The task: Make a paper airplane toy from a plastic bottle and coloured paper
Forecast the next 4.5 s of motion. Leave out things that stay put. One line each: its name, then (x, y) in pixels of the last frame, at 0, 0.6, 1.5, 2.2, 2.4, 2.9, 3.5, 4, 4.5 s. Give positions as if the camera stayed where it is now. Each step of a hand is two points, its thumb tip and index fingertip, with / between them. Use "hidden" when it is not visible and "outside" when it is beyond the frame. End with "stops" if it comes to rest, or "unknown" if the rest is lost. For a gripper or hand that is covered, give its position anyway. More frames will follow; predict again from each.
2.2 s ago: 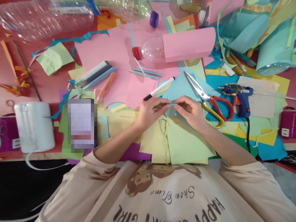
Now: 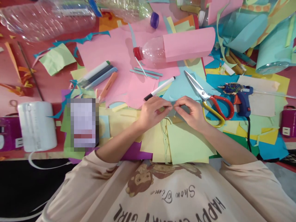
plastic bottle wrapped in pink paper: (176, 47) (176, 47) (176, 47) (175, 45) (186, 37) (184, 100) (182, 101) (180, 95) (175, 101)
folded light blue paper tail piece: (173, 106) (173, 102) (165, 99) (163, 99) (162, 99) (160, 99) hidden hidden hidden
left hand: (172, 106)/(171, 109) (167, 104)/(168, 108) (164, 100)/(169, 98) (157, 100)/(165, 102) (151, 98)/(162, 99) (153, 94)/(163, 92) (171, 111)/(177, 95) (170, 110)/(174, 89) (170, 106)/(173, 89)
right hand: (175, 107)/(175, 110) (178, 104)/(177, 107) (183, 98)/(178, 99) (177, 59)/(170, 33) (192, 53)/(187, 19) (194, 102)/(179, 98) (181, 109)/(191, 83) (188, 99)/(183, 96) (181, 106)/(178, 101)

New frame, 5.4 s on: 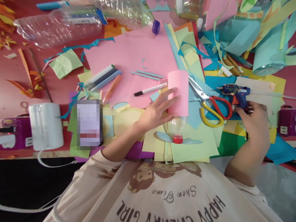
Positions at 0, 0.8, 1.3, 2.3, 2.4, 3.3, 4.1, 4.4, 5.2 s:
blue hot glue gun: (239, 96) (257, 91) (242, 76) (215, 83) (216, 83) (223, 84) (216, 83) (219, 83) (224, 84)
right hand: (236, 111)/(244, 104) (244, 100)/(253, 98) (220, 89)/(223, 88) (199, 90)/(202, 95) (200, 90)/(205, 95) (208, 92)/(213, 98) (200, 93)/(205, 96) (203, 93)/(209, 99) (208, 94)/(212, 98)

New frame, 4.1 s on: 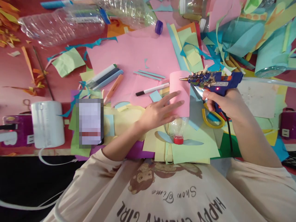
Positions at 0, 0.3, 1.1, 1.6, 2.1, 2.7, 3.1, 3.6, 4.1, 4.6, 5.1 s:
blue hot glue gun: (219, 84) (222, 85) (226, 86) (238, 93) (253, 100) stops
folded light blue paper tail piece: (155, 96) (155, 96) (155, 96) (155, 96) (155, 96) (155, 96) (159, 97) (163, 97) (182, 111) (186, 109) (184, 111)
left hand: (177, 117)/(185, 102) (177, 117)/(185, 102) (177, 116)/(185, 102) (177, 116)/(184, 103) (178, 116)/(183, 102) (174, 112)/(179, 97) (157, 100)/(153, 95) (163, 94)/(154, 94) (176, 111)/(172, 109) (175, 111)/(173, 111) (175, 115)/(175, 115)
right hand: (202, 94)/(207, 97) (204, 94)/(211, 100) (210, 95)/(213, 100) (231, 99)/(236, 98) (255, 107)/(257, 111) (184, 112)/(175, 109) (183, 113)/(176, 108) (181, 115)/(176, 109) (182, 112)/(180, 111) (191, 112)/(194, 112) (183, 115)/(182, 115)

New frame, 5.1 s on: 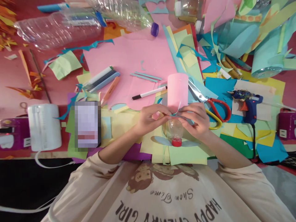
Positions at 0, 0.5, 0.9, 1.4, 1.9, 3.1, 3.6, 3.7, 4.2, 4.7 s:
plastic bottle wrapped in pink paper: (177, 107) (177, 107) (177, 107) (177, 107) (174, 108) (173, 111) stops
folded light blue paper tail piece: (179, 113) (179, 114) (179, 115) (181, 115) (180, 116) (177, 82) stops
left hand: (171, 117)/(171, 117) (173, 120)/(172, 121) (172, 117)/(170, 113) (177, 117)/(170, 116) (169, 109)/(174, 102) (171, 115)/(177, 104) stops
right hand: (179, 117)/(177, 117) (178, 120)/(174, 120) (178, 117)/(181, 107) (180, 115)/(180, 116) (178, 116)/(177, 112) (172, 72)/(179, 81) (173, 73)/(181, 80) (172, 73)/(179, 81) (177, 75)/(178, 80) (176, 74)/(179, 80)

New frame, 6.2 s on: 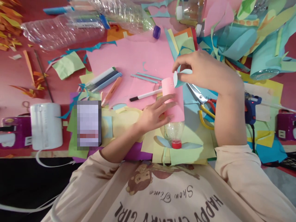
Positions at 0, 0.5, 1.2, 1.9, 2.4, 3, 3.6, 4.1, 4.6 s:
folded light blue paper tail piece: (177, 80) (177, 80) (170, 83) (169, 84) (172, 83) (172, 83) (173, 84) (175, 85) (177, 85)
left hand: (171, 115)/(177, 104) (172, 115)/(177, 104) (172, 115)/(177, 104) (172, 115)/(176, 104) (173, 115)/(176, 103) (172, 99)/(173, 81) (170, 99)/(172, 87) (170, 100)/(172, 86) (168, 101)/(175, 93)
right hand: (184, 76)/(173, 76) (179, 79)/(176, 81) (177, 80)/(176, 88) (171, 79)/(170, 86) (175, 88)/(170, 62) (175, 99)/(187, 73) (174, 92)/(175, 68) (184, 92)/(183, 81) (181, 98)/(173, 90)

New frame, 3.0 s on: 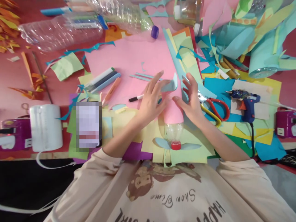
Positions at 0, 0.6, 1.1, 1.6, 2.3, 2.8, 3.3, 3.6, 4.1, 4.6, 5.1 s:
folded light blue paper tail piece: (172, 84) (172, 84) (173, 85) (176, 85) (174, 84) (175, 84) (176, 84) (178, 84) (173, 85) (172, 84) (176, 84)
left hand: (171, 99)/(172, 81) (169, 98)/(171, 87) (169, 99)/(171, 86) (167, 101)/(174, 93) (165, 100)/(174, 91) (166, 100)/(175, 91) (164, 100)/(174, 86) (165, 101)/(175, 86) (165, 101)/(172, 92) (164, 101)/(172, 93) (165, 101)/(174, 89)
right hand: (174, 98)/(186, 72) (173, 92)/(173, 67) (183, 92)/(182, 80) (180, 97)/(172, 89) (180, 99)/(170, 89) (179, 99)/(172, 89) (178, 99)/(175, 93) (178, 99)/(178, 94) (180, 99)/(172, 88) (179, 99)/(173, 88) (178, 99)/(172, 92)

